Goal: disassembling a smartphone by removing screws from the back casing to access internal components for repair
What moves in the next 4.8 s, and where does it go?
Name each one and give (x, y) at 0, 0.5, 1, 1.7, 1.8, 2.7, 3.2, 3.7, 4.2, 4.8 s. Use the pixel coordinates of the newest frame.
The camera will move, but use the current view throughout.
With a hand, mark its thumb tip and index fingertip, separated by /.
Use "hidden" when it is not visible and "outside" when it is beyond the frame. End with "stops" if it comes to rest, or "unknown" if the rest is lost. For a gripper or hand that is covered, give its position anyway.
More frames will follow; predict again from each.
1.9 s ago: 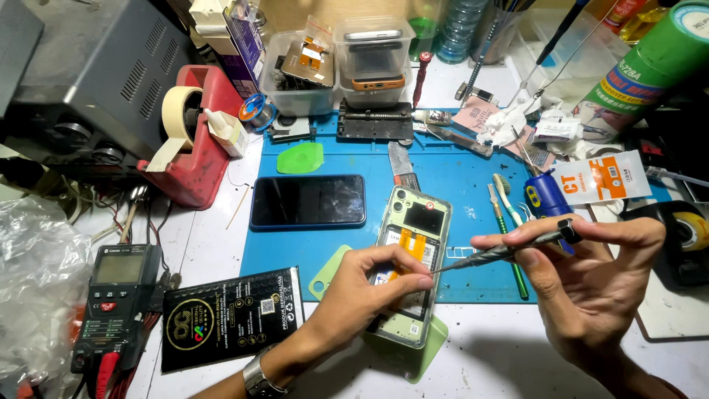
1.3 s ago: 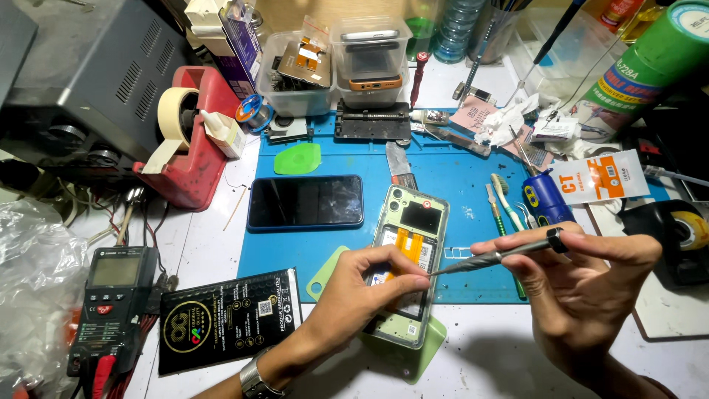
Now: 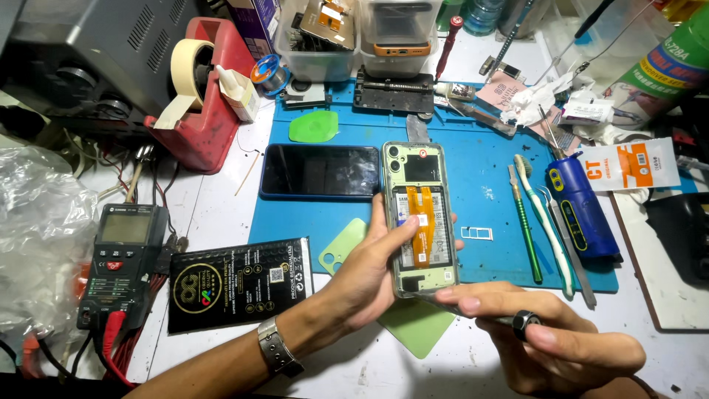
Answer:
opened green smartphone: (420, 219) (423, 223) (424, 222) (445, 249) (445, 249) (445, 249) (434, 243) (419, 210) (417, 212) (423, 220)
silver precision screwdriver: (476, 309) (474, 319) (483, 296) (560, 260) (555, 266) (552, 252) (549, 282) (521, 313) outside outside
left hand: (415, 220)/(408, 186) (419, 223)/(414, 194) (420, 222)/(416, 191) (460, 269)/(454, 244) (462, 272)/(451, 258) (465, 278)/(458, 282) (424, 225)/(404, 181) (425, 241)/(369, 188) (423, 245)/(399, 187) (431, 251)/(389, 187)
right hand: (517, 326)/(494, 317) (456, 364)/(546, 349) (501, 303)/(556, 311) (646, 288)/(584, 251) (605, 270)/(660, 278) (588, 252)/(647, 245) (588, 296)/(569, 307) (550, 350)/(569, 353) outside outside

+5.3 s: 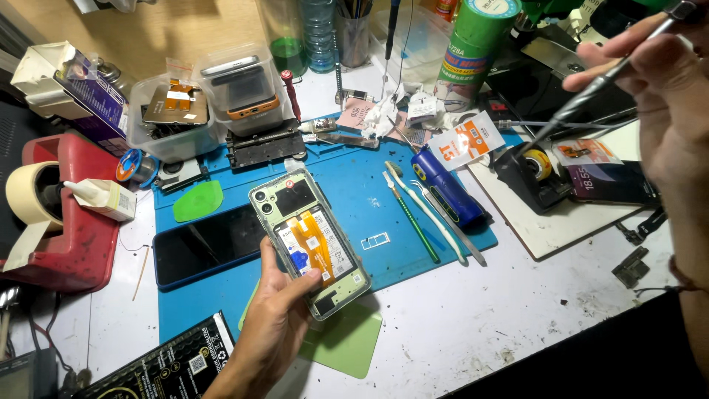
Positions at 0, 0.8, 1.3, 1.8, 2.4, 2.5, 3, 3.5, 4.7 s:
opened green smartphone: (309, 245) (300, 238) (302, 236) (300, 238) (301, 239) (301, 240) (298, 238) (296, 234) (292, 246)
silver precision screwdriver: (593, 91) (361, 284) (347, 293) (343, 297) (341, 304) (342, 305) (335, 314) (333, 303) (381, 227)
left hand: (315, 272)/(265, 234) (319, 266)/(271, 218) (311, 265)/(261, 230) (312, 265)/(264, 224) (312, 268)/(271, 221) (313, 267)/(269, 224) (309, 267)/(261, 229) (309, 263)/(254, 235) (289, 247)/(285, 223)
right hand: (646, 42)/(618, 48) (391, 291)/(409, 281) (370, 296)/(383, 288) (363, 301)/(363, 294) (349, 322)/(374, 307) (339, 347)/(383, 308) (343, 335)/(365, 326) (342, 319)/(353, 312) (393, 228)/(406, 196)

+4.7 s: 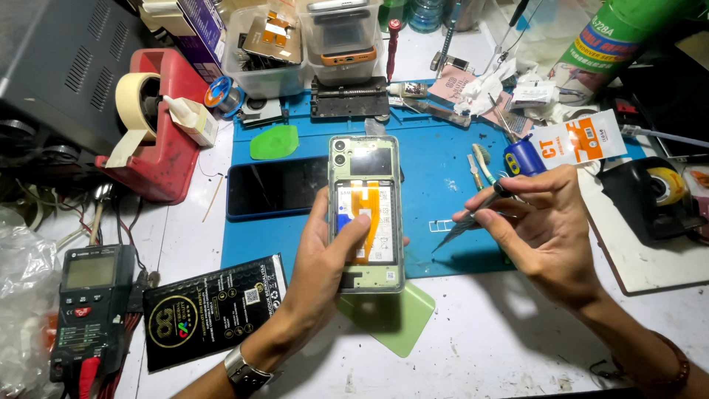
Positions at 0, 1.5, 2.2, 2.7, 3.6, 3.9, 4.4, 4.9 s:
opened green smartphone: (367, 214) (403, 244) (373, 228) (372, 228) (370, 222) (369, 224) (379, 218) (314, 175)
silver precision screwdriver: (470, 217) (507, 228) (432, 283) (416, 284) (420, 316) (417, 322) (526, 201) (476, 181)
left hand: (369, 215)/(364, 188) (422, 269)/(415, 274) (370, 228)/(360, 208) (370, 228)/(360, 206) (367, 227)/(357, 200) (369, 229)/(358, 200) (373, 219)/(359, 185) (273, 165)/(339, 150)
right hand: (483, 222)/(511, 190) (509, 243)/(567, 213) (466, 288)/(477, 281) (453, 292)/(455, 286) (433, 341)/(463, 333) (451, 344)/(448, 341) (490, 219)/(533, 184) (454, 190)/(454, 174)

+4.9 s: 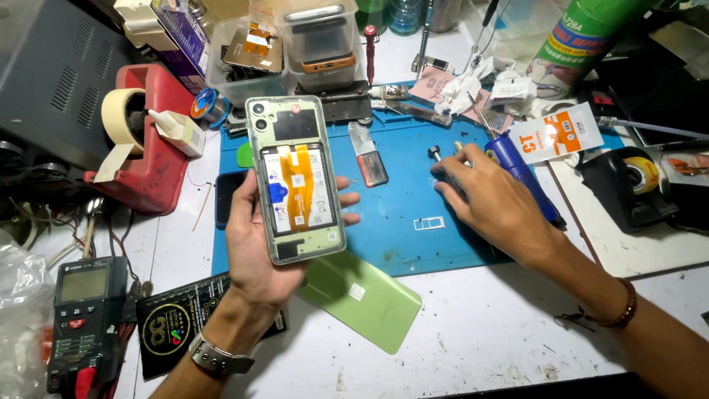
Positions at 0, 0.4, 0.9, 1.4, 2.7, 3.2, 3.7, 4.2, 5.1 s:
opened green smartphone: (296, 180) (266, 166) (265, 166) (232, 163) (375, 219) (366, 244) (360, 263) (350, 269) (335, 246)
silver precision screwdriver: (450, 177) (446, 204) stops
phone back cover, green outside and grey inside: (352, 295) (343, 291) (347, 290) (406, 158) (395, 163) (395, 163) (395, 163) (395, 163) (406, 161)
left hand: (254, 171)/(320, 154) (216, 160)/(295, 142) (215, 162)/(298, 144) (174, 168)/(266, 131) (306, 213)/(358, 213) (285, 215)/(371, 200) (290, 215)/(397, 216) (281, 208)/(391, 218) (356, 247)/(375, 229)
right hand: (437, 188)/(436, 172) (362, 350)/(363, 270) (374, 333)/(371, 262) (447, 174)/(418, 158) (392, 287)/(385, 201) (393, 282)/(364, 232) (412, 261)/(349, 290) (393, 280)/(344, 265) (414, 202)/(415, 170)

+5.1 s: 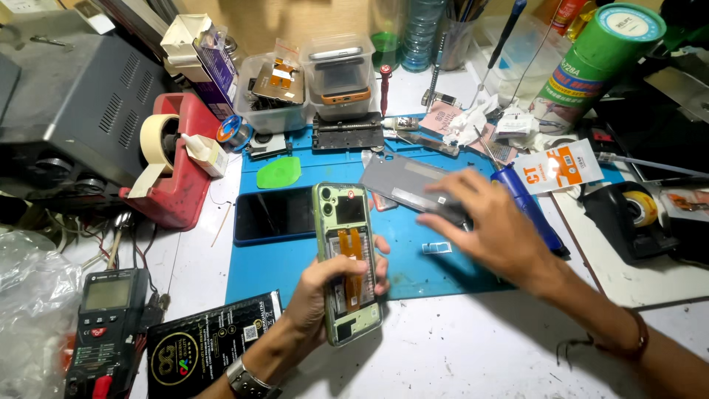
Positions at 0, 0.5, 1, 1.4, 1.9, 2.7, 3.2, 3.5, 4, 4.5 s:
phone back cover, green outside and grey inside: (415, 186) (426, 180) (407, 224) (411, 229) (413, 233) (404, 232) stops
white and purple glue tube: (513, 124) (513, 124) (513, 124) (513, 124) (513, 124) (547, 106) (547, 160) (519, 165) (549, 161) (589, 124)
crumpled white tissue: (471, 125) (471, 125) (471, 125) (471, 125) (471, 125) (464, 125) (474, 138) (460, 139) (477, 148) (493, 134)
left hand: (368, 265)/(385, 249) (344, 281)/(385, 217) (340, 279)/(377, 209) (346, 281)/(375, 201) (349, 290)/(396, 222) (335, 279)/(383, 213) stops
right hand: (422, 224)/(423, 195) (452, 157)/(452, 161) (415, 224)/(415, 201) (420, 221)/(406, 202) (426, 198)/(430, 226) (578, 89)/(570, 90) (586, 119)/(575, 146) (561, 124)/(536, 142) (597, 117)/(573, 134) (647, 94)/(581, 119)

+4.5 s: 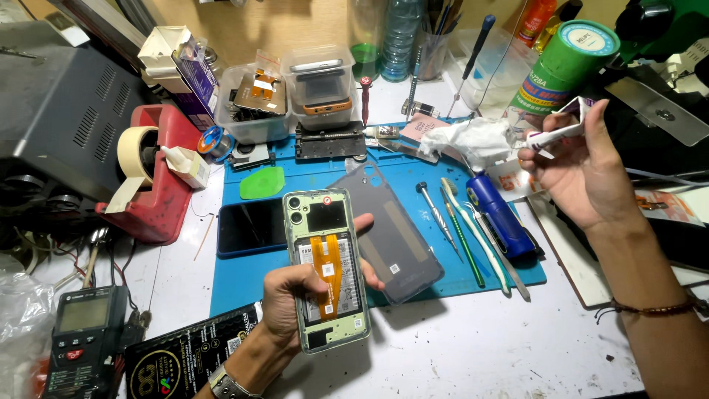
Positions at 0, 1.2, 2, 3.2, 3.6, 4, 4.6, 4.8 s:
opened green smartphone: (326, 269) (329, 267) (307, 250) (206, 356) (257, 239) (275, 234) stops
black screen package with gold OG logo: (192, 356) (192, 356) (192, 356) (241, 365) (295, 240) (306, 226) stops
white and purple glue tube: (557, 131) (569, 139) (525, 185) (501, 206) (480, 211) (426, 250) (367, 260) (374, 283)
left hand: (319, 285)/(368, 220) (324, 283)/(373, 219) (315, 253)/(341, 240) (220, 347)/(218, 324) (276, 227)/(255, 213) (282, 225)/(256, 224) (379, 250)/(400, 232) (393, 284)/(412, 263)
right hand: (605, 103)/(550, 126) (604, 121)/(591, 126) (570, 160)/(538, 162) (538, 178)/(499, 169) (524, 206)/(508, 220) (450, 280)/(429, 259) (432, 278)/(421, 251) (431, 250)/(424, 234)

